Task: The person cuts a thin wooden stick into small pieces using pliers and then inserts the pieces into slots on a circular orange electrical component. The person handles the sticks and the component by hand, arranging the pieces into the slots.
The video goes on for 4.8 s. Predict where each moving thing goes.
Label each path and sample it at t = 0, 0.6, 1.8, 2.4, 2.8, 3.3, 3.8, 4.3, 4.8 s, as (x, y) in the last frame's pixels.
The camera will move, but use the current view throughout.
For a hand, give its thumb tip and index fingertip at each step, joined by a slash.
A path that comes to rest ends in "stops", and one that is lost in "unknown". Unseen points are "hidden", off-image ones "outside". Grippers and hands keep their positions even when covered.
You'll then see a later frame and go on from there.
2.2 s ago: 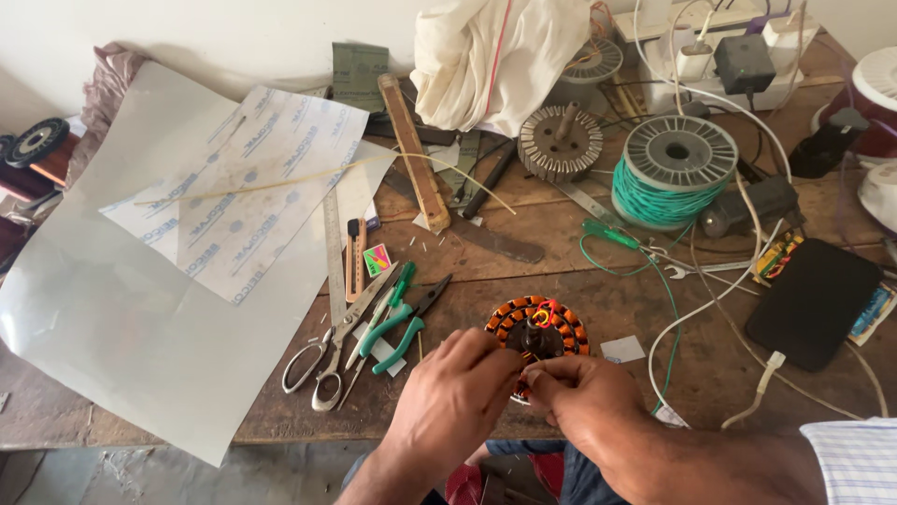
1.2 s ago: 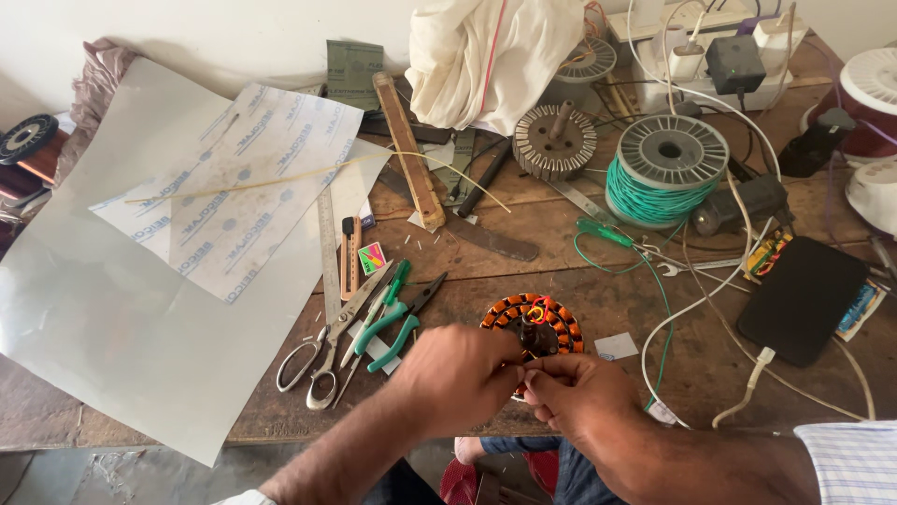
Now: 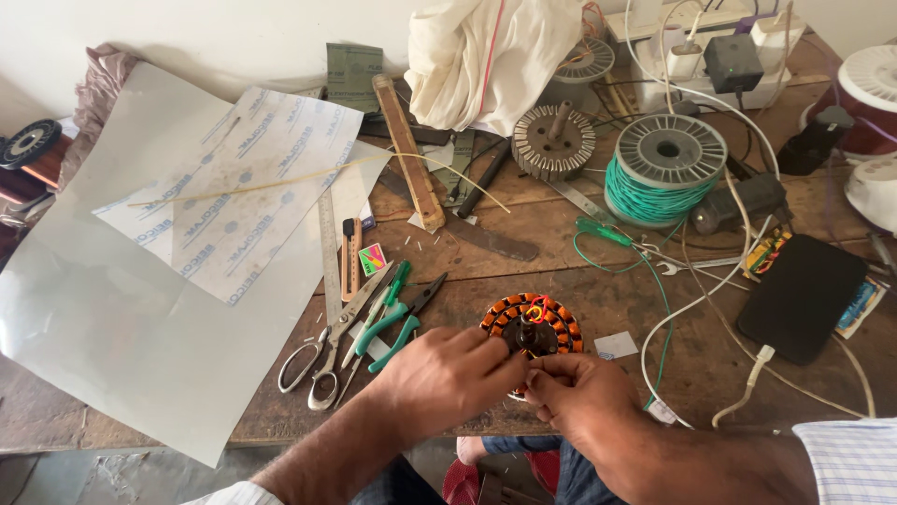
left hand: (497, 384)/(509, 366) (499, 373)/(501, 360) (504, 352)/(489, 372) (520, 367)/(512, 376) (499, 388)/(521, 364) (521, 375)/(501, 369) (516, 380)/(509, 366) (515, 376)/(497, 367) (510, 387)/(504, 367)

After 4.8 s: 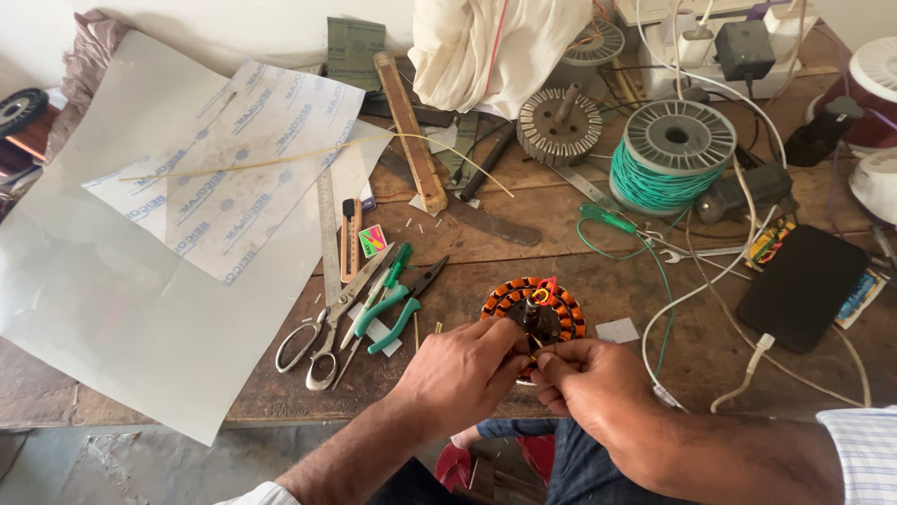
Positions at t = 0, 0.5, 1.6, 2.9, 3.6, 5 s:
round stator with orange coils and lead wires: (533, 325) (532, 327) (515, 339) (503, 333) (505, 329) (524, 319)
left hand: (519, 367)/(512, 347) (520, 368)/(508, 360) (507, 341)/(514, 305) (518, 322)/(513, 300) (489, 365)/(492, 349) (510, 362)/(504, 352)
right hand: (542, 358)/(535, 369) (547, 356)/(540, 364) (538, 347)/(537, 365) (547, 339)/(535, 355) (521, 332)/(523, 350) (532, 354)/(532, 354)

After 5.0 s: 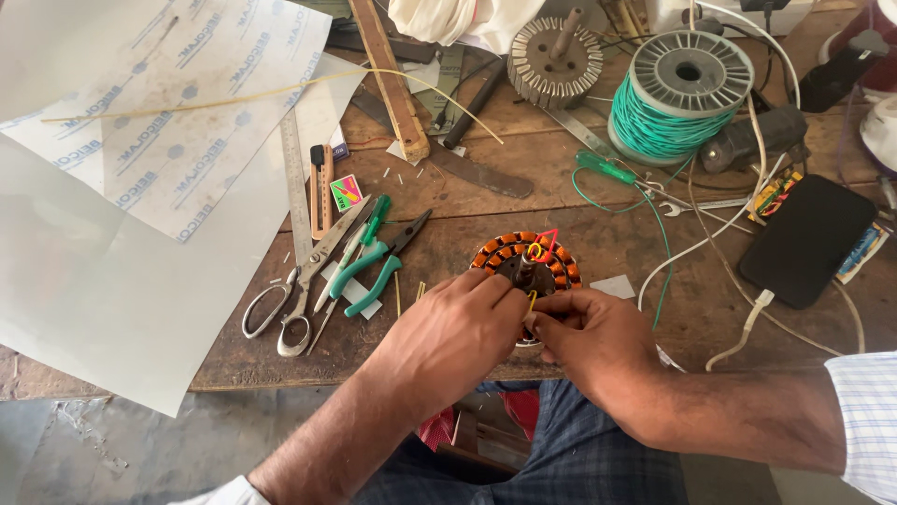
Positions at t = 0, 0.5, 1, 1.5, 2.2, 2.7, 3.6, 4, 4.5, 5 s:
round stator with orange coils and lead wires: (526, 282) (525, 285) (528, 286) (525, 283) (528, 308) (533, 314) (541, 309) (530, 307) (536, 316) (540, 321)
left hand: (511, 331)/(505, 319) (500, 335)/(507, 325) (511, 331)/(507, 321) (511, 332)/(507, 314) (528, 297)/(531, 262) (535, 315)/(530, 283) (553, 291)/(532, 270) (524, 255)/(541, 228) (539, 276)/(541, 255) (533, 297)/(548, 268)
right hand: (532, 319)/(532, 318) (533, 320)/(532, 322) (534, 322)/(532, 326) (530, 319)/(529, 322) (554, 316)/(544, 327) (570, 312)/(564, 317) (565, 315)/(564, 319) (578, 299)/(570, 308) (567, 308)/(569, 320) (560, 313)/(560, 321)

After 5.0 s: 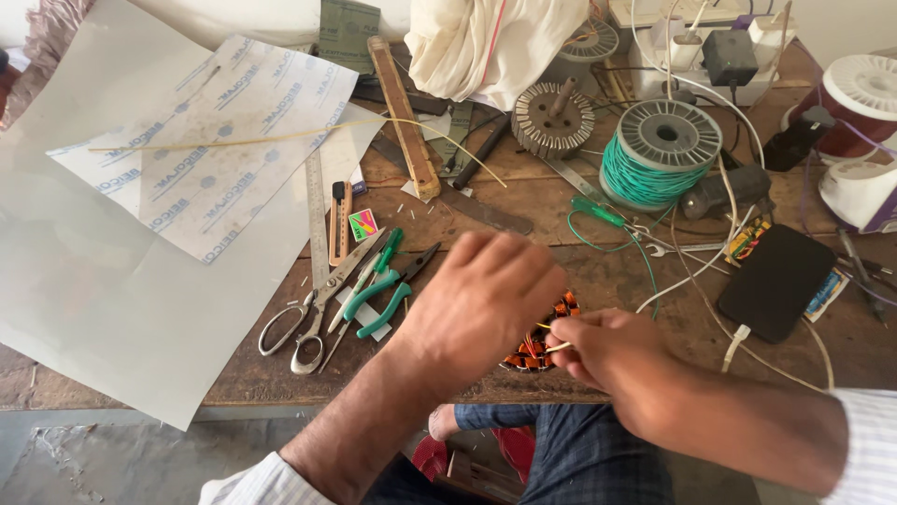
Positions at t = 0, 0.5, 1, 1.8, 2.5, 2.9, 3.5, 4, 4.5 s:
round stator with orange coils and lead wires: (540, 330) (532, 332) (530, 334) (524, 329) (527, 327) (525, 322) (533, 326) (525, 310) (524, 307)
left hand: (535, 303)/(548, 279) (531, 313)/(542, 280) (529, 305)/(545, 264) (535, 292)/(546, 256) (539, 289)/(553, 253) (537, 272)/(550, 240) (533, 306)/(519, 299) (508, 336)/(498, 304) (498, 352)/(504, 334)
right hand: (556, 328)/(556, 336) (558, 316)/(548, 332) (543, 314)/(542, 333) (546, 330)/(539, 333) (540, 332)/(539, 341) (541, 332)/(540, 336) (542, 337)/(542, 345) (544, 323)/(544, 339) (537, 329)/(548, 352)

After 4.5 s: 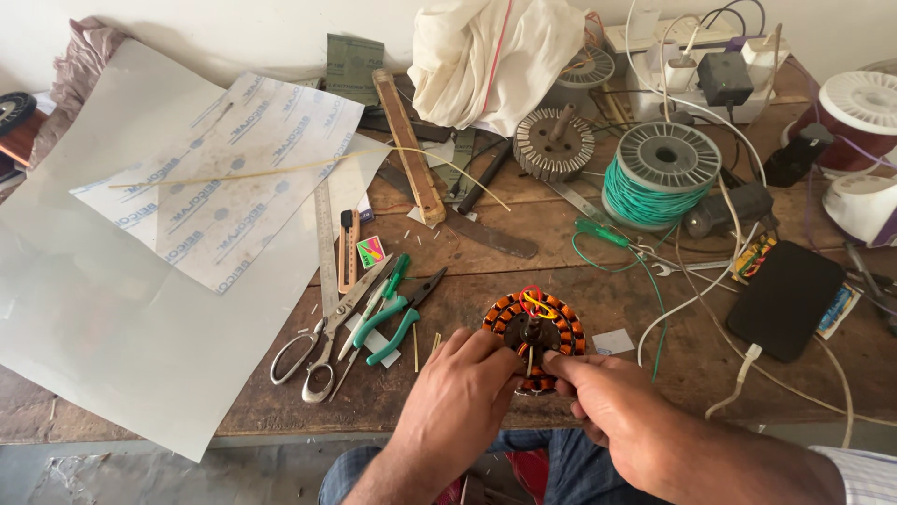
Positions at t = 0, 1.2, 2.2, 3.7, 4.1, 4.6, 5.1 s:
left hand: (510, 385)/(515, 367) (510, 365)/(508, 350) (503, 342)/(504, 320) (501, 410)/(499, 390) (481, 424)/(473, 417) (477, 423)/(478, 430) (465, 427)/(464, 418)
right hand: (548, 358)/(560, 381) (527, 344)/(539, 361) (540, 366)/(553, 393) (528, 394)/(513, 425) (480, 396)/(495, 427) (478, 397)/(496, 423) (491, 395)/(487, 411)

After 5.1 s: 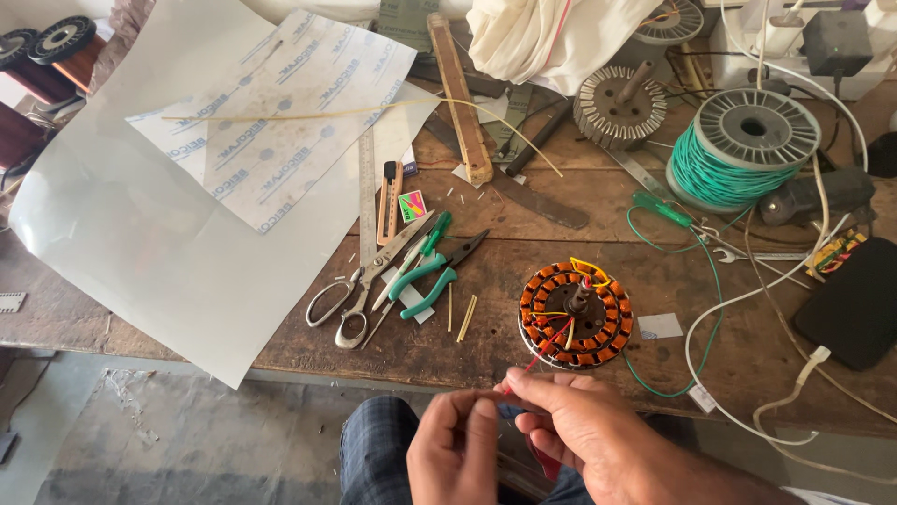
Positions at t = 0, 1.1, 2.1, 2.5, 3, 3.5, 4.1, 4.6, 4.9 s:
short thin pale yellow stick piece: (450, 307) (450, 307) (470, 349) (480, 371) (484, 384) (498, 387) (533, 378) (524, 356) (535, 352)
left hand: (488, 404)/(488, 395) (504, 413)/(494, 394) (449, 317)/(443, 321) (465, 387)/(460, 372) (471, 400)/(468, 385) (483, 402)/(480, 387) (517, 392)/(507, 382) (517, 373)/(509, 362) (526, 369)/(515, 364)
right hand: (518, 375)/(512, 391) (517, 370)/(524, 390) (529, 364)/(530, 376) (527, 339)/(518, 359) (531, 347)/(521, 366) (529, 358)/(522, 380) (547, 351)/(531, 372) (549, 340)/(539, 357) (552, 337)/(544, 355)

